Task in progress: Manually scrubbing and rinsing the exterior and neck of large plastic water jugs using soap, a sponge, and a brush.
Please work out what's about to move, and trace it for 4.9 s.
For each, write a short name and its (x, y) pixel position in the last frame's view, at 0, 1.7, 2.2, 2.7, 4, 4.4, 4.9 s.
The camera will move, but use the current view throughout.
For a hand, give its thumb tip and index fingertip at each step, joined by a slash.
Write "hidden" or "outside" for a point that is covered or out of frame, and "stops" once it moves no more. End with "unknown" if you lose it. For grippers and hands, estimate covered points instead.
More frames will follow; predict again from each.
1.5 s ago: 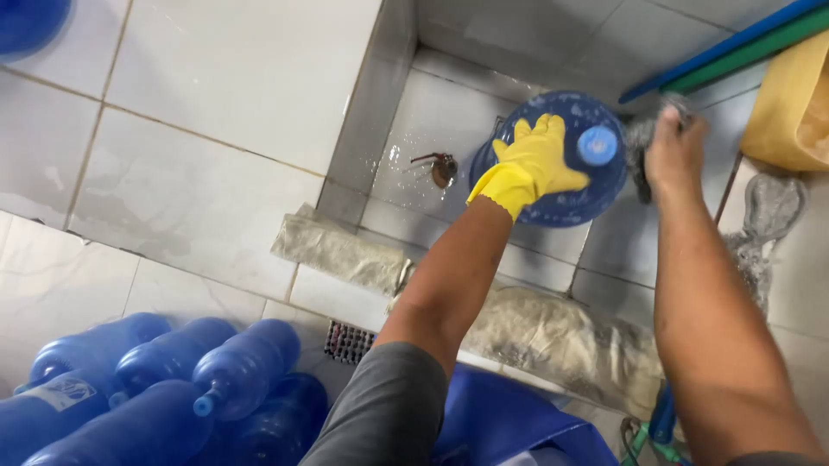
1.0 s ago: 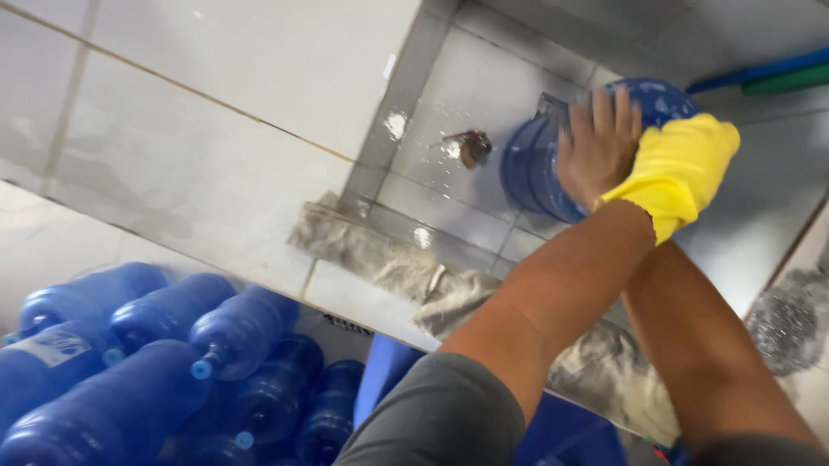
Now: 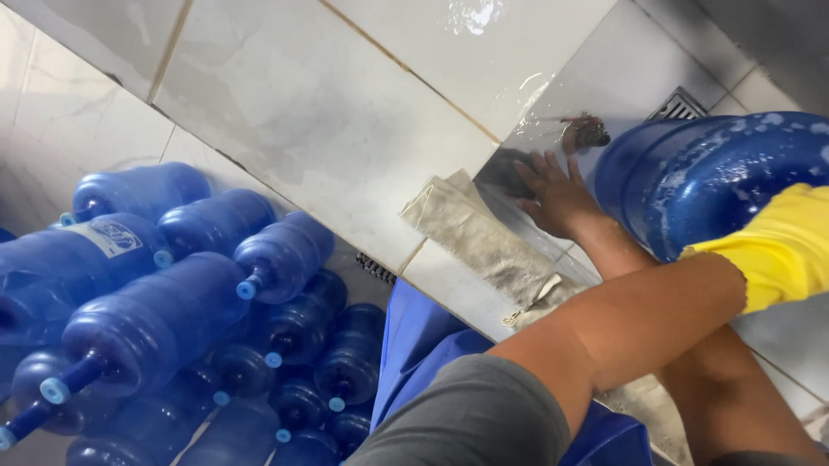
large blue water jug: hidden (768, 270) (735, 247) (691, 245) (717, 246) (700, 251) (715, 255)
small blue jug cap: hidden (685, 193) (651, 156) (615, 136) (655, 144) (643, 140) (630, 142)
soapy grey sponge: hidden outside outside (743, 201) (708, 227) (730, 190) (803, 204)
right hand: (520, 206)/(517, 170) outside outside (699, 220)/(716, 196) (733, 187)/(716, 174) (756, 162)/(743, 149) (766, 219)/(782, 187)

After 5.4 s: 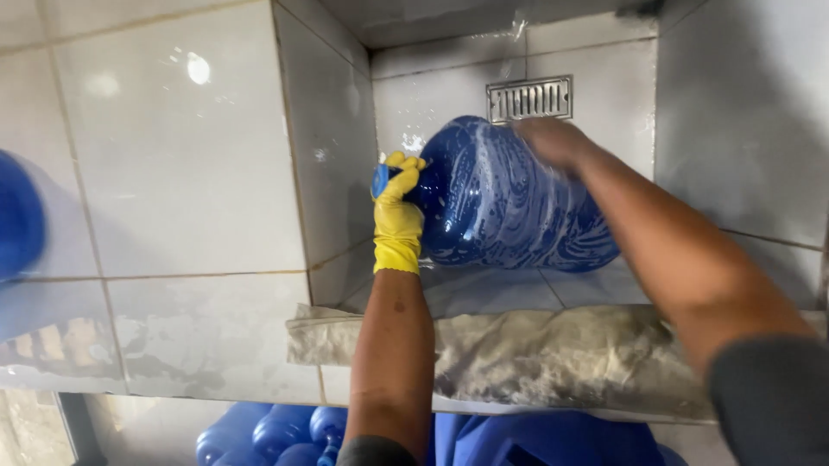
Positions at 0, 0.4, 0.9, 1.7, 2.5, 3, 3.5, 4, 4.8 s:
small blue jug cap: (381, 181) (376, 183) (365, 186) (375, 189) (379, 193) (376, 193) (368, 203) (368, 181) (366, 190)
soapy grey sponge: (528, 140) (585, 170) (550, 158) (482, 134) (532, 158) (592, 171) (600, 169) (508, 159) (524, 172)
left hand: (420, 170)/(405, 152) (409, 172)/(399, 157) (394, 166)/(386, 156) (410, 164)/(395, 166) (412, 174)/(406, 169) (404, 174)/(394, 167) (394, 185)/(385, 175) (397, 169)/(386, 156) (398, 172)/(390, 165)
right hand: (514, 127)/(511, 130) (564, 149)/(567, 150) (549, 144)/(557, 149) (472, 158)/(473, 135) (508, 204)/(505, 156) (549, 186)/(549, 161) (585, 158)/(596, 148) (495, 140)/(490, 130) (500, 229)/(494, 181)

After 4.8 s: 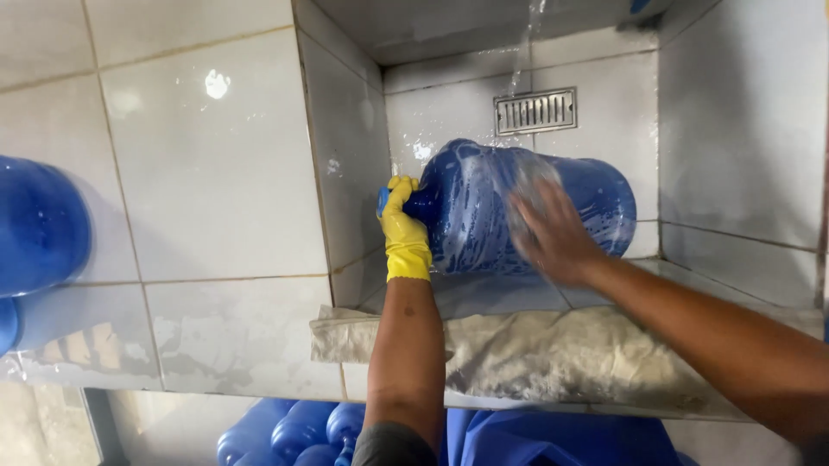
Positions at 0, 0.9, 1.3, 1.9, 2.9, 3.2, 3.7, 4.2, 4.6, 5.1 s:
large blue water jug: (521, 210) (517, 208) (516, 210) (535, 223) (523, 215) (516, 220) (533, 213) (529, 217) stops
small blue jug cap: (383, 201) (381, 202) (382, 201) (404, 204) (383, 211) (379, 216) (391, 204) (401, 200) (389, 203) (386, 205)
soapy grey sponge: (534, 181) (618, 179) (529, 165) (507, 159) (605, 165) (614, 188) (518, 165) (496, 142) (525, 157) (543, 167)
left hand: (414, 183)/(406, 176) (409, 187)/(399, 176) (406, 180)/(395, 182) (440, 191)/(429, 181) (411, 193)/(399, 185) (400, 196)/(395, 191) (421, 193)/(409, 183) (435, 194)/(423, 177) (416, 185)/(407, 174) (415, 192)/(406, 178)
right hand: (511, 235)/(505, 191) (568, 185)/(570, 167) (524, 185)/(521, 167) (503, 169)/(500, 152) (578, 177)/(585, 170) (594, 202)/(601, 186) (493, 197)/(490, 179) (494, 131)/(485, 138) (507, 185)/(499, 161) (523, 201)/(517, 172)

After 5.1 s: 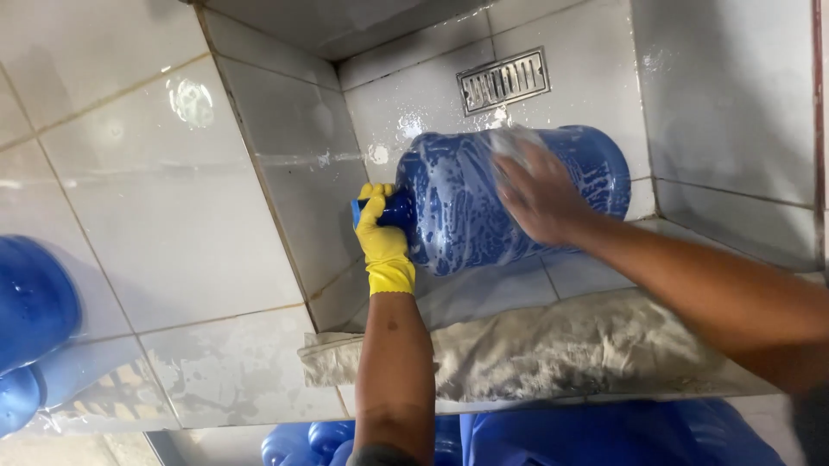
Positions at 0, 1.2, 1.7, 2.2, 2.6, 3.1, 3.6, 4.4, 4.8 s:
large blue water jug: (505, 198) (503, 196) (497, 201) (493, 206) (490, 207) (509, 196) (493, 204) (492, 208) (506, 196)
small blue jug cap: (358, 212) (348, 206) (348, 213) (344, 218) (341, 221) (352, 207) (344, 219) (343, 228) (350, 203)
soapy grey sponge: (514, 145) (474, 156) (520, 155) (578, 152) (543, 137) (453, 187) (529, 154) (582, 163) (431, 143)
left hand: (385, 194)/(374, 180) (374, 176)/(356, 177) (379, 195)/(362, 180) (375, 205)/(358, 187) (367, 201)/(354, 189) (380, 183)/(365, 180) (376, 204)/(357, 188) (371, 215)/(353, 198) (388, 189)/(382, 182)
right hand: (497, 186)/(488, 154) (452, 204)/(450, 163) (501, 186)/(500, 152) (568, 144)/(570, 136) (520, 147)/(532, 135) (444, 220)/(433, 193) (519, 186)/(513, 163) (558, 162)/(559, 154) (416, 188)/(409, 167)

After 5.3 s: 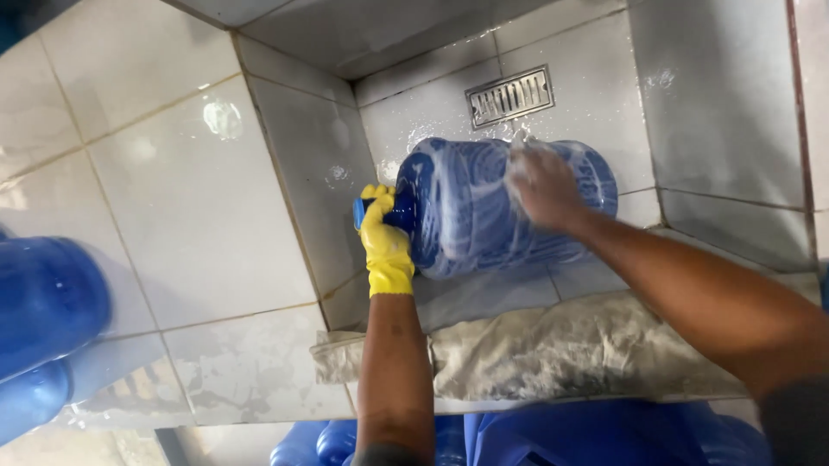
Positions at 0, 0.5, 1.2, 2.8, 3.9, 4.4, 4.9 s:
large blue water jug: (503, 207) (501, 210) (476, 206) (393, 229) (269, 306) (425, 335) (585, 251)
small blue jug cap: (359, 214) (361, 221) (401, 200) (279, 245) (246, 268) (404, 307) (563, 208)
soapy grey sponge: (523, 162) (518, 160) (478, 131) hidden hidden hidden hidden
left hand: (392, 199)/(375, 185) (391, 213)/(373, 193) (454, 202)/(423, 171) (286, 206)/(280, 214) (301, 279)/(248, 245) (453, 321)/(424, 285) (624, 213)/(574, 179)
right hand: (510, 178)/(509, 152) (506, 145)/(512, 145) (471, 133)/(478, 119) outside outside outside (809, 341)/outside

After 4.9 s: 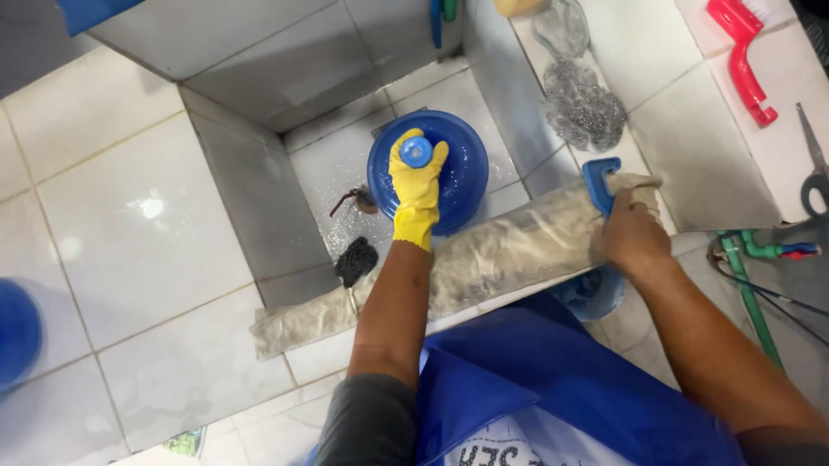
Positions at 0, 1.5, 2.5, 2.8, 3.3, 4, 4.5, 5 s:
large blue water jug: (434, 175) (426, 188) (449, 138) (447, 132) (458, 115) (471, 111) stops
small blue jug cap: (416, 151) (356, 168) (371, 250) (394, 226) (435, 183) (411, 144) (390, 147) (294, 137)
red scrub brush: (742, 58) (742, 58) (742, 58) (742, 58) outside (484, 42) (353, 145) (264, 139)
left hand: (450, 146)/(419, 133) (300, 157)/(355, 154) (371, 228)/(375, 219) (436, 151)/(398, 159) (432, 143)/(429, 155) (365, 124)/(409, 103) (360, 108)/(378, 101) (257, 105)/(274, 94)
right hand: (595, 222)/(626, 194) (592, 210)/(619, 177) (430, 133)/(448, 88) (671, 44)/(704, 37) outside (515, 60)/(508, 50) (391, 139)/(391, 125) outside

